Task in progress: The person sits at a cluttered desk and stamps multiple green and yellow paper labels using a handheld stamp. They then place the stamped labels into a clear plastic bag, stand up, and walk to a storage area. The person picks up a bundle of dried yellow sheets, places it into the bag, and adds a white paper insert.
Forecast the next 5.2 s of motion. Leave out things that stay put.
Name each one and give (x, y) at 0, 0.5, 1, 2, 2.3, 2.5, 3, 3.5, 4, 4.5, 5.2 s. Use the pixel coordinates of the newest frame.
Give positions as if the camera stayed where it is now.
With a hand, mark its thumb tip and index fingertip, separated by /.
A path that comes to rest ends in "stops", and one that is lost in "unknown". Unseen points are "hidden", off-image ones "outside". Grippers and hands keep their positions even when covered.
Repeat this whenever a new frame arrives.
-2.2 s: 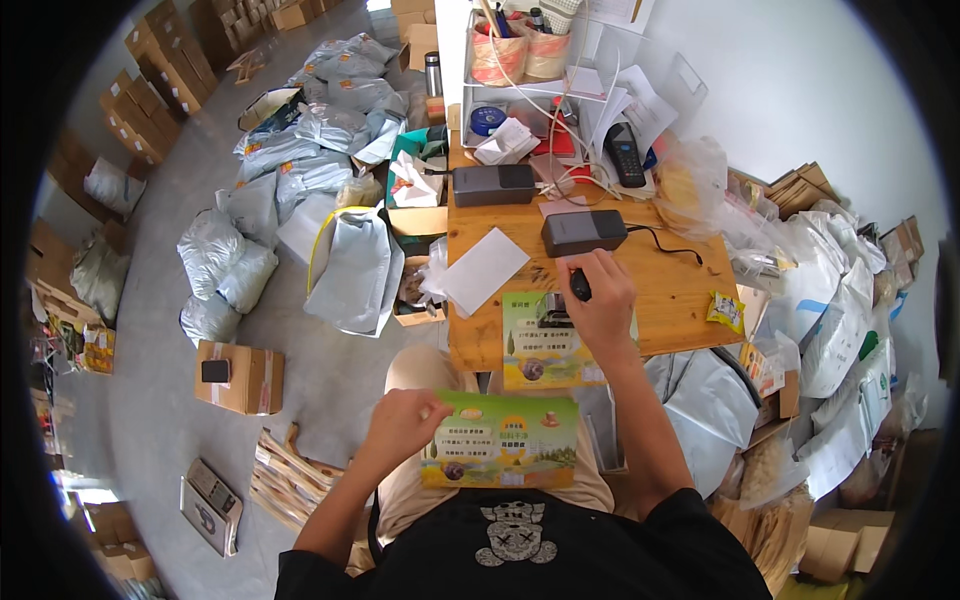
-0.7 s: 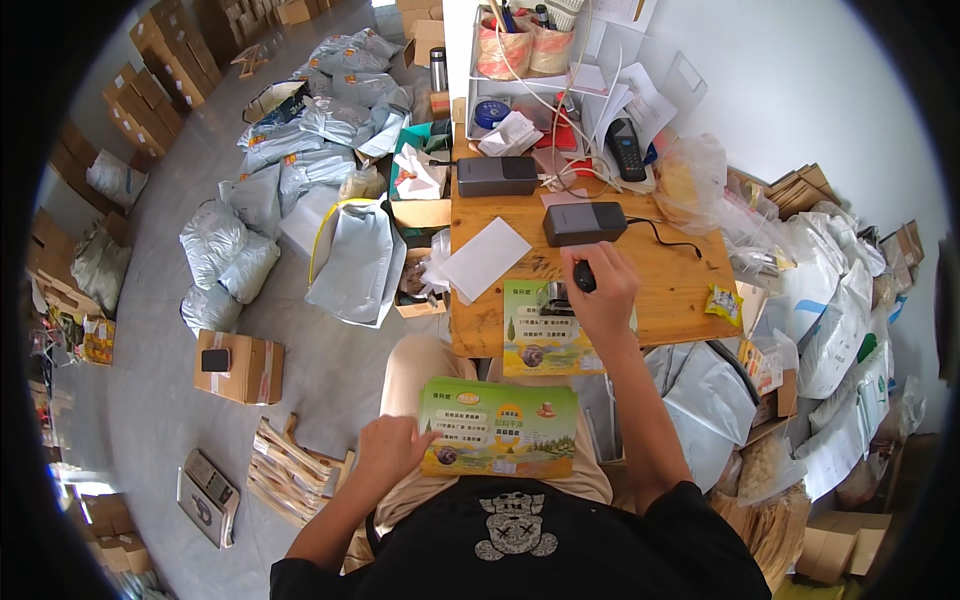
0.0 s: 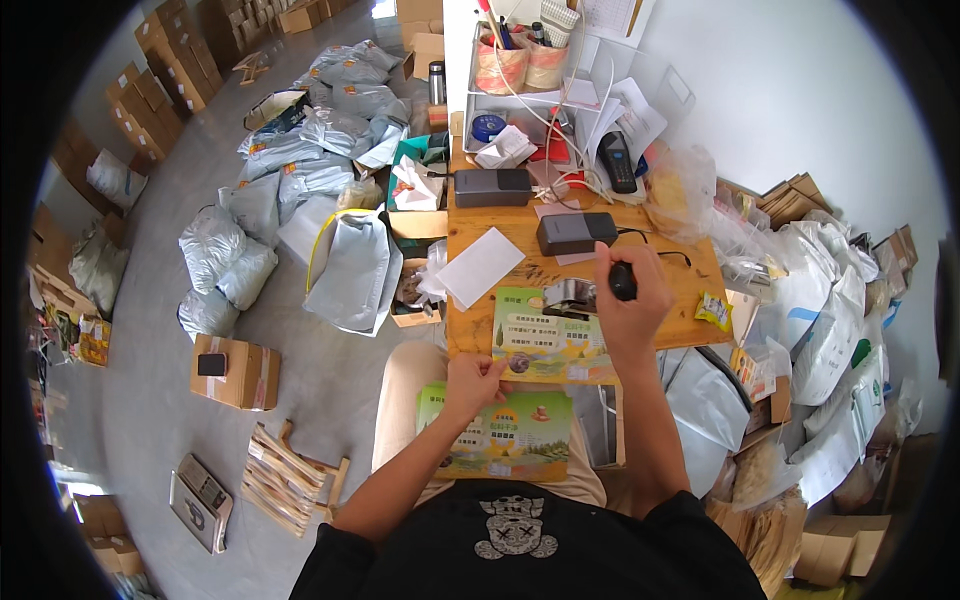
black-knobbed metal hand stamp: (591, 292) (599, 307) (555, 298) (612, 299) (573, 295) (557, 298) (581, 287) (607, 310) (604, 306) (570, 303) (540, 303)
green and yellow paper label: (559, 334) (505, 380) (498, 439) (498, 439) hidden hidden hidden hidden hidden hidden hidden
green and yellow paper label: hidden (555, 318) (555, 318) (530, 351) (499, 438) (500, 439) (500, 439) (500, 439) (500, 439) hidden hidden
green and yellow paper label: hidden hidden hidden hidden (557, 334) (557, 334) (557, 334) (541, 347) (535, 341) (496, 437) (498, 438)
left hand: (507, 362)/(504, 378) (449, 410)/(453, 408) (451, 404)/(438, 409) (463, 387)/(462, 392) (440, 443)/(425, 450) (451, 412)/(436, 419) (505, 361)/(499, 378) (476, 374)/(484, 374) (467, 374)/(471, 377) (434, 458)/(419, 454) (486, 362)/(478, 374)
right hand: (600, 250)/(612, 262) (608, 267)/(618, 277) (552, 266)/(564, 275) (622, 256)/(632, 268) (573, 261)/(584, 269) (557, 266)/(569, 276) (590, 247)/(602, 257) (619, 269)/(630, 280) (622, 262)/(631, 275) (575, 267)/(586, 276) (540, 270)/(551, 276)

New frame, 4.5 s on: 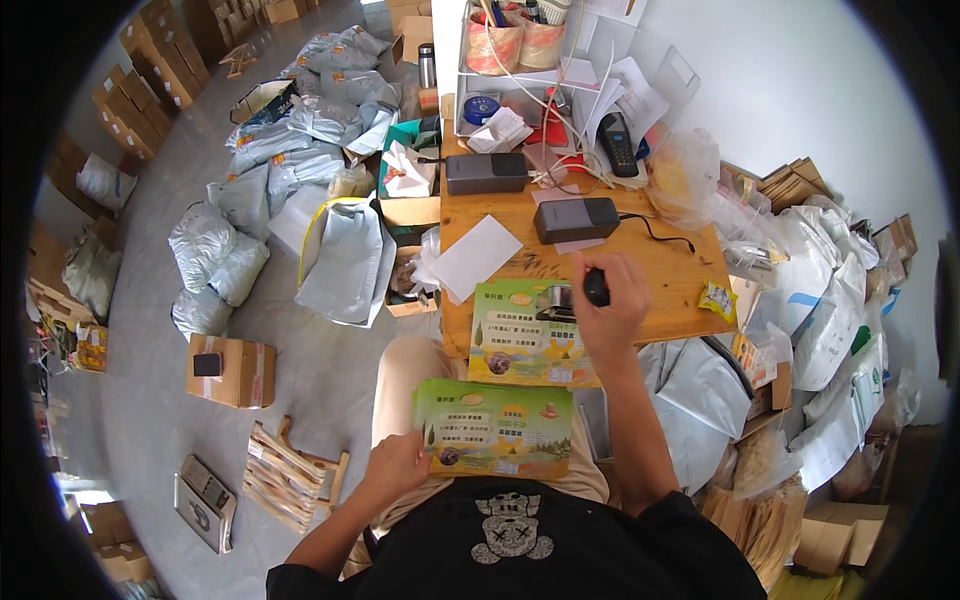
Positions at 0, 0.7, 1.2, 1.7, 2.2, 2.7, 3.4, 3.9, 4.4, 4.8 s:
black-knobbed metal hand stamp: (573, 297) (541, 296) (600, 319) (570, 297) (521, 288) (579, 286) (571, 296) (547, 289) (601, 300) (612, 298)
green and yellow paper label: (540, 334) (540, 334) (542, 331) (497, 426) (497, 432) (497, 432) hidden hidden hidden hidden
green and yellow paper label: hidden hidden hidden (529, 325) (529, 325) (535, 323) (505, 429) stops
green and yellow paper label: hidden hidden hidden hidden hidden hidden (560, 328) (560, 328) (557, 333) (533, 352)
left hand: (433, 455)/(418, 450) (484, 355)/(476, 367) (478, 357)/(480, 349) (437, 440)/(429, 445) (430, 415)/(406, 418) (484, 349)/(479, 363) (446, 441)/(434, 440) (498, 362)/(488, 377) (495, 360)/(488, 370) (464, 376)/(461, 384)
right hand: (578, 258)/(590, 268) (540, 261)/(552, 268) (619, 271)/(630, 285) (578, 251)/(591, 262) (515, 256)/(528, 264) (594, 234)/(608, 249) (577, 254)/(589, 265) (546, 260)/(558, 270) (610, 253)/(621, 265) (627, 254)/(638, 266)

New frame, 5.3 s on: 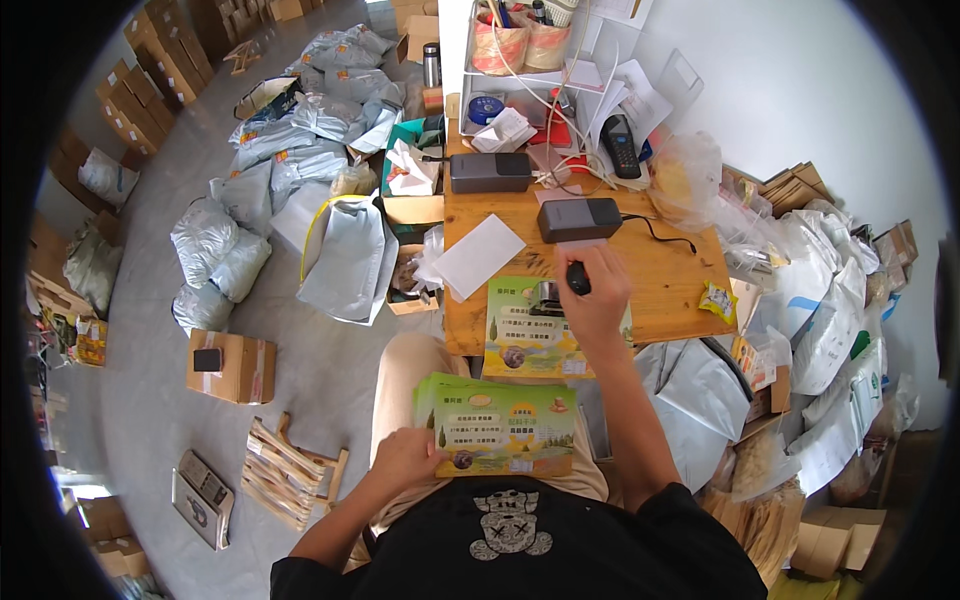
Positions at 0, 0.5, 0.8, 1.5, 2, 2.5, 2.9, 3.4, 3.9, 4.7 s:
black-knobbed metal hand stamp: (562, 291) (544, 297) (586, 294) (653, 298) (667, 253) stops
green and yellow paper label: (552, 327) (552, 327) (549, 328) (501, 432) stops
green and yellow paper label: hidden hidden hidden (566, 326) (566, 326) (566, 326) (566, 326) (566, 326) (552, 325) (735, 368)
small yellow snack packet: (717, 301) (717, 301) (717, 301) (717, 301) (717, 301) (709, 300) (667, 315) (519, 382) (417, 375) (422, 381)
left hand: (445, 449)/(428, 448) (491, 359)/(486, 368) (494, 352)/(486, 368) (424, 456)/(418, 449) (461, 402)/(449, 365) (466, 385)/(461, 363) (494, 373)/(492, 350) (543, 391)/(548, 352) (440, 373)/(441, 378) (450, 379)/(433, 397)
right hand: (564, 253)/(576, 263) (545, 263)/(557, 272) (594, 253)/(606, 263) (674, 259)/(682, 269) (675, 229)/(688, 223) (701, 306)/(722, 291) (651, 330)/(673, 306) (525, 402)/(532, 372) (629, 358)/(630, 356) (736, 428)/(740, 409)

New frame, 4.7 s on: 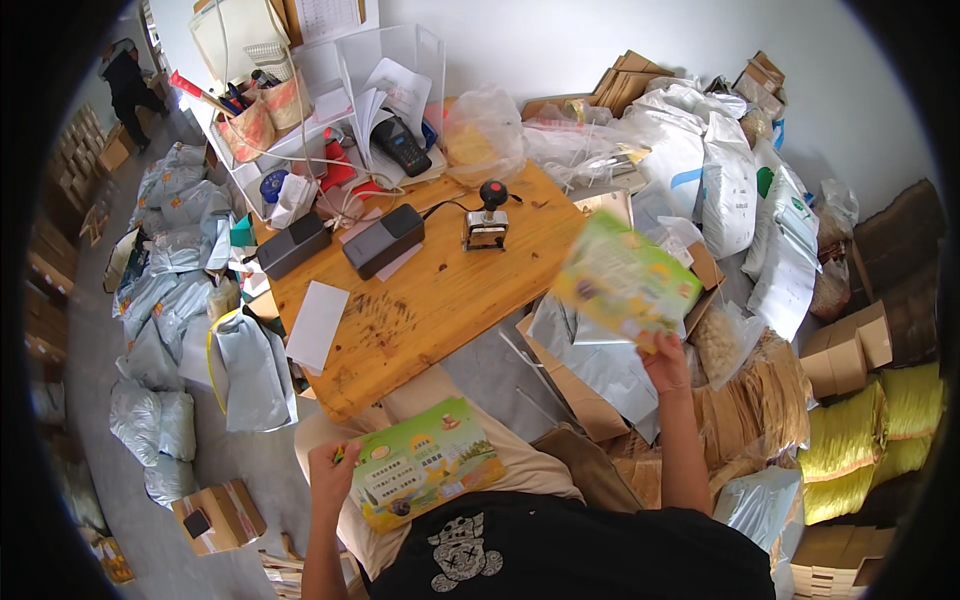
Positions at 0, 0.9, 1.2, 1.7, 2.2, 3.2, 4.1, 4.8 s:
green and yellow paper label: (626, 280) (608, 332) stops
small yellow snack packet: (339, 453) hidden hidden hidden hidden hidden (373, 491) (360, 479)
left hand: (355, 440)/(354, 462) (323, 450)/(331, 464) (311, 444)/(320, 460) (313, 444)/(319, 463) (322, 428)/(322, 446) (311, 422)/(322, 422) (363, 454)/(389, 479) (339, 445)/(374, 472)
right hand: (658, 336)/(654, 315) (626, 355)/(623, 358) (619, 345)/(628, 339) (569, 287)/(568, 281) (558, 264)/(560, 259) (589, 299)/(584, 293) (375, 464)/(367, 461) (359, 452)/(354, 452)

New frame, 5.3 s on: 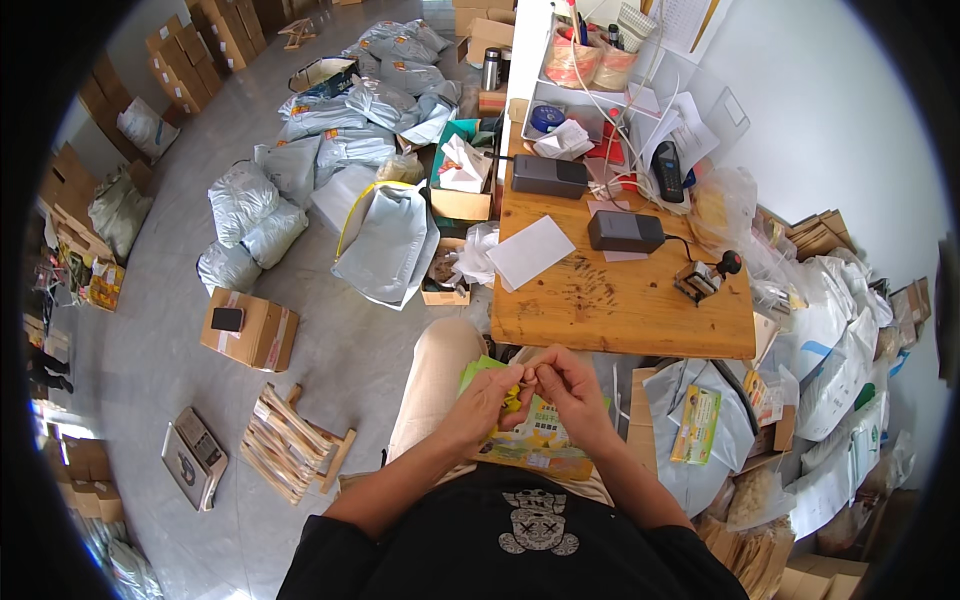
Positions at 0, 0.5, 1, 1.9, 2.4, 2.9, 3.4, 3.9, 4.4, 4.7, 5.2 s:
small yellow snack packet: (511, 399) (540, 502) (510, 452) (479, 396) (480, 379) (475, 371) (470, 364) hidden hidden hidden hidden
left hand: (521, 356)/(525, 400) (554, 454)/(578, 480) outside (463, 346)/(505, 365) (459, 341)/(490, 352) (459, 333)/(488, 347) (465, 312)/(479, 349) (399, 307)/(399, 341) (413, 303)/(409, 334) (424, 295)/(417, 327) (424, 301)/(418, 329)
right hand: (534, 373)/(525, 373) (586, 446)/(574, 438) outside (501, 384)/(493, 366) (483, 400)/(486, 387) (481, 395)/(490, 375) (527, 407)/(544, 376) (697, 381)/(692, 381) (686, 343)/(687, 344) stops

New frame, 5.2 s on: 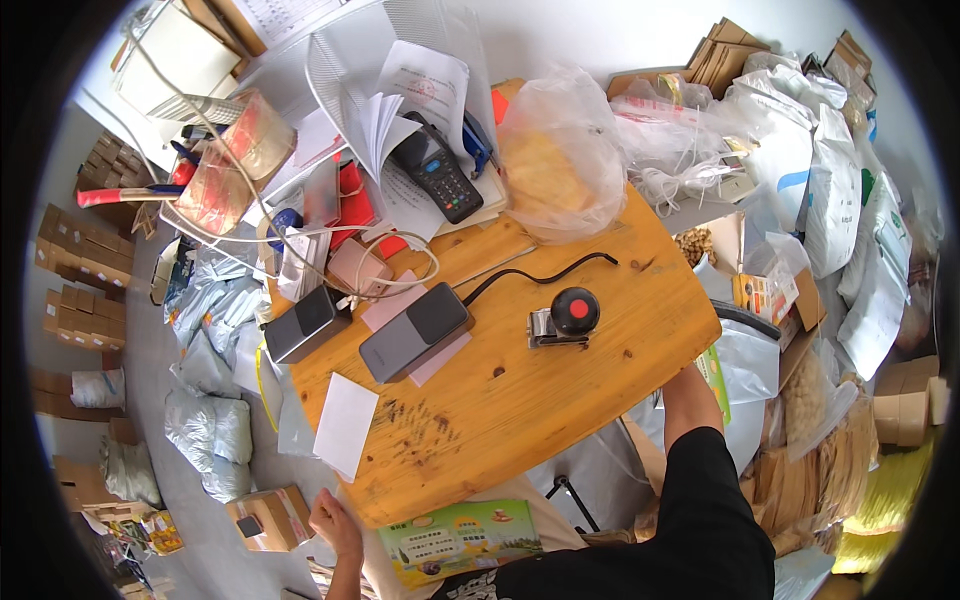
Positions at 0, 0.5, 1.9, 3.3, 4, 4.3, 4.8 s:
small yellow snack packet: hidden hidden (341, 591) (356, 599) (366, 582) (377, 568) (360, 574)
small brown walnut: hidden hidden (350, 583) (375, 595) (370, 572) (376, 561) (368, 561)
left hand: (322, 491)/(338, 512) (328, 495)/(345, 515) (353, 592)/(371, 583) outside/(386, 596) (360, 567)/(388, 572) (366, 559)/(398, 556) (351, 564)/(388, 572)
right hand: (647, 291)/(652, 288) (685, 349)/(680, 348) (371, 595)/(344, 580) outside/(366, 599) (370, 582)/(358, 567) (375, 572)/(365, 560) (381, 565)/(364, 557)

